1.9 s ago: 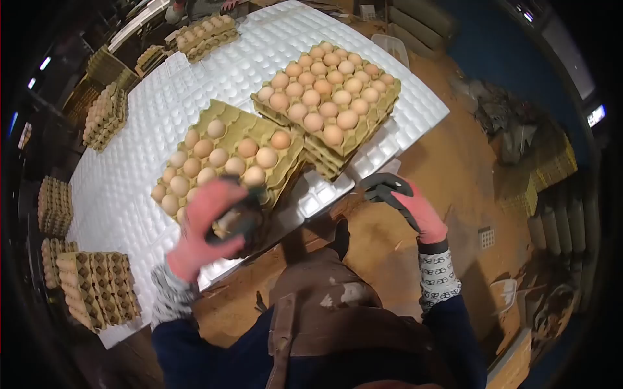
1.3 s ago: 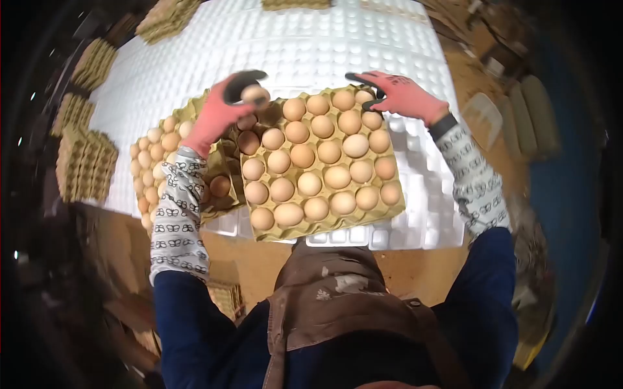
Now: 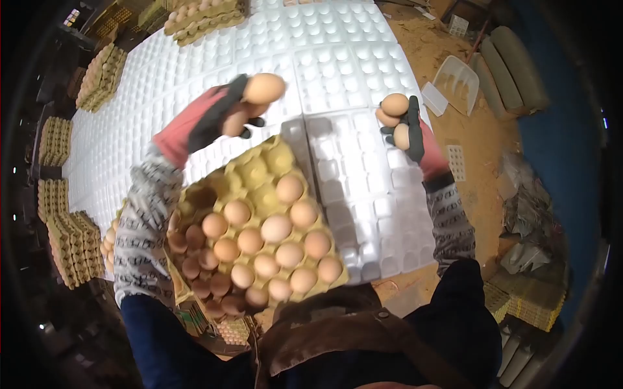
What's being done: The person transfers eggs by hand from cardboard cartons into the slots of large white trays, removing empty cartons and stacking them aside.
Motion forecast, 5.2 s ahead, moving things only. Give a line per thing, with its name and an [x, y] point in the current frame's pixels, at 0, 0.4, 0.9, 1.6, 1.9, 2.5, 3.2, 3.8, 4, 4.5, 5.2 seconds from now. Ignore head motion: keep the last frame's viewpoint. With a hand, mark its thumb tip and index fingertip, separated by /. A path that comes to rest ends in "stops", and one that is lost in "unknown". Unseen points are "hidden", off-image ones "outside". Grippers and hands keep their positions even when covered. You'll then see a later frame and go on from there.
handful of brown eggs: [253, 100] [343, 80] [330, 84] stops
handful of brown eggs: [395, 117] [388, 79] stops
handful of brown eggs: hidden hidden hidden [232, 217] [226, 252] [205, 227] [347, 88] [332, 101] stops
handful of brown eggs: hidden hidden hidden [280, 199] [303, 225] [289, 205] [396, 93] [388, 95] stops
handful of brown eggs: hidden hidden hidden hidden hidden hidden hidden hidden hidden [134, 234] [182, 258]
handful of brown eggs: hidden hidden hidden hidden hidden hidden hidden hidden hidden [204, 220] [196, 246]
left hand: [250, 77]/[265, 95] [342, 85]/[344, 71] [319, 76]/[322, 63] [231, 236]/[236, 195] [228, 259]/[225, 229] [204, 239]/[198, 205] [346, 88]/[342, 87] [305, 73]/[308, 62] [164, 182]/[170, 153] [123, 232]/[124, 213] [185, 282]/[176, 259]
right hand: [404, 104]/[387, 108] [395, 71]/[398, 67] [417, 73]/[421, 64] [295, 200]/[266, 172] [315, 215]/[289, 191] [299, 217]/[291, 180] [404, 79]/[404, 79] [408, 101]/[422, 88] [378, 98]/[380, 78] [197, 215]/[190, 203] [212, 265]/[195, 239]

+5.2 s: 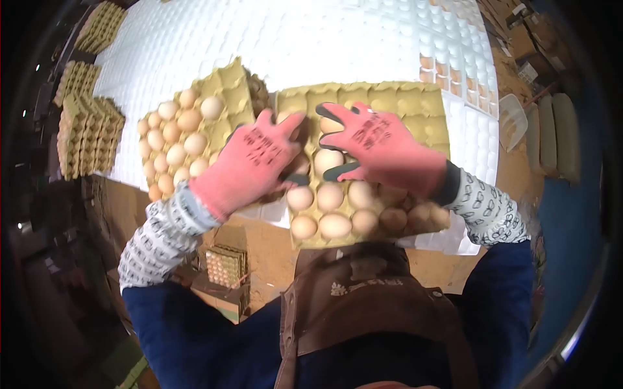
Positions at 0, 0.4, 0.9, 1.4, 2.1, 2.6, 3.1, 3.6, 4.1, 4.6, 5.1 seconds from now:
handful of brown eggs: [297, 151] [332, 15] [332, 37] hidden hidden hidden hidden [326, 37] stops
handful of brown eggs: [331, 141] [399, 40] [393, 48] hidden hidden hidden hidden [388, 48] stops
handful of brown eggs: hidden hidden hidden hidden [329, 194] [334, 207] [346, 35] [327, 51] stops
handful of brown eggs: hidden hidden hidden hidden [360, 200] [396, 171] [376, 45] [394, 57] [386, 62] stops
handful of brown eggs: hidden hidden hidden hidden hidden hidden hidden hidden hidden [409, 182] [303, 213]
handful of brown eggs: hidden hidden hidden hidden hidden hidden hidden hidden hidden [440, 212] [417, 199]
left hand: [291, 180]/[294, 148] outside/[342, 18] [326, 36]/[318, 27] [346, 0]/outside [326, 213]/[328, 178] [323, 241]/[337, 207] [350, 34]/[349, 37] [324, 41]/[316, 29] [382, 104]/[388, 78] [407, 197]/[409, 164] [292, 241]/[307, 206]
right hand: [345, 168]/[334, 133] [405, 34]/[402, 33] [414, 34]/[409, 33] [464, 72]/[462, 61] [375, 227]/[357, 196] [410, 191]/[399, 164] [384, 49]/[386, 43] [407, 51]/[406, 44] [456, 148]/[452, 105] [450, 222]/[447, 194] [419, 230]/[419, 197]

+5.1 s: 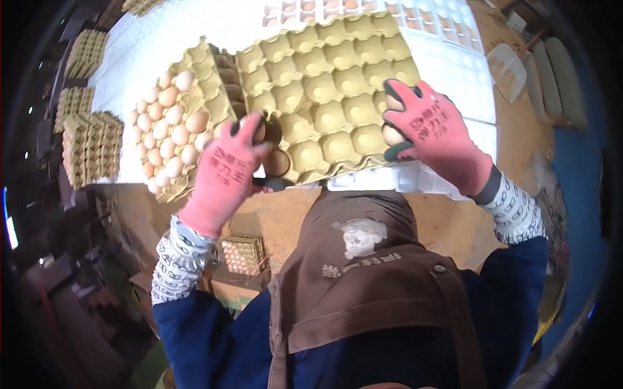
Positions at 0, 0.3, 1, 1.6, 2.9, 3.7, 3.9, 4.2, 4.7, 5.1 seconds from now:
yellow cardboard egg carton: [329, 97] [329, 97] [329, 97] [329, 97] [164, 127] [167, 115] stops
handful of brown eggs: [268, 146] [275, 138] [424, 38] [416, 43] stops
handful of brown eggs: [393, 119] [401, 116] [469, 60] stops
handful of brown eggs: hidden hidden hidden hidden hidden [262, 66] [268, 50] [283, 36] [429, 32] [424, 57]
handful of brown eggs: hidden hidden hidden hidden [370, 28] [342, 7] [315, 27] [395, 14] [480, 73] [480, 76]
left hand: [264, 179]/[270, 138] [277, 143]/[283, 105] [433, 38]/[420, 30] [428, 13]/[418, 3] [137, 195]/[131, 193] [267, 45]/[263, 38] [267, 55]/[257, 33] [290, 33]/[281, 17] [432, 18]/[432, 28] [426, 53]/[418, 45]
right hand: [403, 152]/[392, 114] [423, 133]/[407, 99] [477, 52]/[478, 52] [491, 67]/[495, 58] [382, 28]/[371, 5] [337, 9]/outside [323, 25]/[315, 8] [410, 5]/[389, 4] [487, 76]/[485, 71] [495, 67]/[489, 65]

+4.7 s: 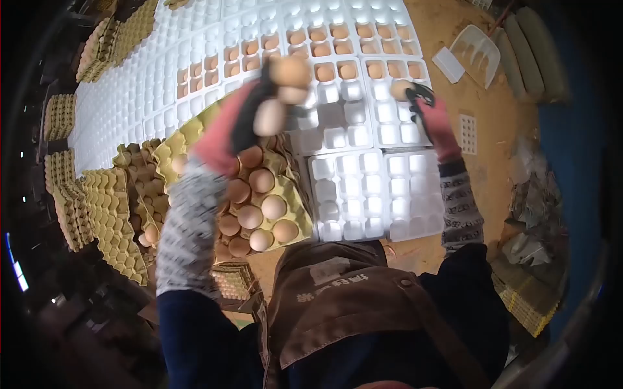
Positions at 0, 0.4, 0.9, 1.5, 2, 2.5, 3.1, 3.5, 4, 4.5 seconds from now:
handful of brown eggs: [284, 89] [335, 87] [326, 93] stops
handful of brown eggs: hidden hidden hidden [198, 143] [181, 158] [224, 170] [333, 108] [330, 115] stops
handful of brown eggs: hidden hidden hidden [247, 105] [273, 135] [374, 151] [411, 112] [401, 111] stops
left hand: [271, 79]/[289, 80] [332, 84]/[325, 76] [322, 68]/[318, 53] [190, 156]/[182, 123] [187, 186]/[182, 142] [209, 176]/[228, 159] [342, 113]/[326, 102] [315, 104]/[306, 96] [187, 183]/[176, 159] [217, 249]/[206, 227]
right hand: [411, 95]/[413, 86] [431, 74]/[423, 72] [412, 101]/[431, 91] [251, 107]/[232, 89] [258, 145]/[246, 110] [374, 153]/[368, 133] [429, 96]/[425, 90] [429, 142]/[450, 123] [400, 169]/[427, 140] [293, 184]/[277, 160]

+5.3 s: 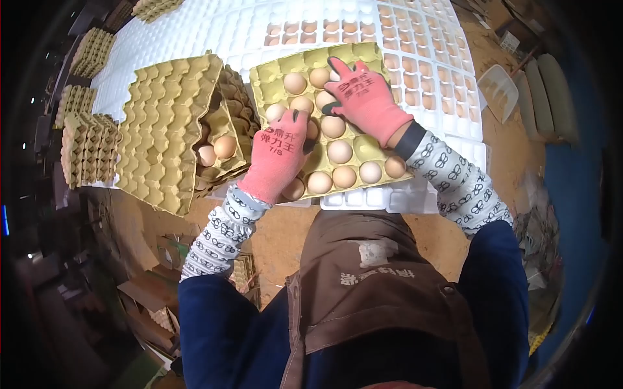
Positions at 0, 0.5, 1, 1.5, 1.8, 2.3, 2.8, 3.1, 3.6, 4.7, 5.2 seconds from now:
handful of brown eggs: [304, 131] [270, 101] [427, 99] [411, 115] stops
handful of brown eggs: [331, 89] [464, 109] [471, 122] stops
handful of brown eggs: hidden hidden hidden hidden hidden hidden [291, 189] [248, 185] [301, 169] [456, 158] [477, 138]
handful of brown eggs: hidden hidden hidden hidden hidden hidden [415, 158] [403, 134] [368, 110] [486, 158] [477, 167]
left hand: [309, 149]/[305, 116] [286, 101]/[278, 74] [433, 90]/[427, 97] [421, 119]/[410, 102] [409, 108]/[400, 95] [307, 166]/[305, 123] [298, 201]/[290, 171] [271, 186]/[263, 160] [304, 200]/[302, 160] [459, 153]/[455, 146] [481, 148]/[478, 124]
right hand: [338, 109]/[337, 87] [479, 101]/[448, 103] [472, 129]/[473, 118] [478, 131]/[482, 119] [472, 154]/[492, 143] [455, 156]/[459, 124] [404, 165]/[389, 143] [393, 140]/[381, 110] [373, 128]/[370, 79] [480, 166]/[489, 146] [478, 183]/[482, 150]

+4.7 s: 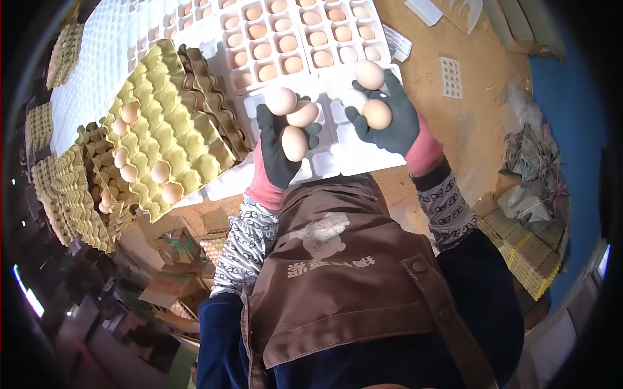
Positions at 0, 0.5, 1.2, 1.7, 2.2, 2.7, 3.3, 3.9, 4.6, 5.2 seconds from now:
handful of brown eggs: [292, 119] [302, 82] [294, 101] [277, 98] stops
handful of brown eggs: [368, 94] [352, 113] [354, 87] [358, 74] hidden hidden [356, 84] stops
handful of brown eggs: hidden hidden hidden hidden hidden hidden [171, 194] [119, 182] [101, 173] [284, 166]
handful of brown eggs: hidden hidden hidden hidden hidden hidden hidden [120, 122] [103, 144] [356, 116]
left hand: [282, 115]/[294, 99] [319, 92]/[295, 58] [286, 97]/[294, 91] [273, 102]/[254, 84] [265, 210]/[259, 187] [174, 239]/[161, 228] [182, 214]/[159, 194] [131, 198]/[112, 179] [112, 184]/[95, 166] [253, 156]/[271, 148]
right hand: [353, 112]/[366, 75] [349, 141]/[349, 87] [362, 74]/[350, 77] [357, 79]/[366, 56] [153, 111]/[142, 110] [97, 212]/[96, 188] [377, 62]/[387, 54] [125, 127]/[107, 109] [114, 167]/[105, 148] [355, 110]/[359, 99]

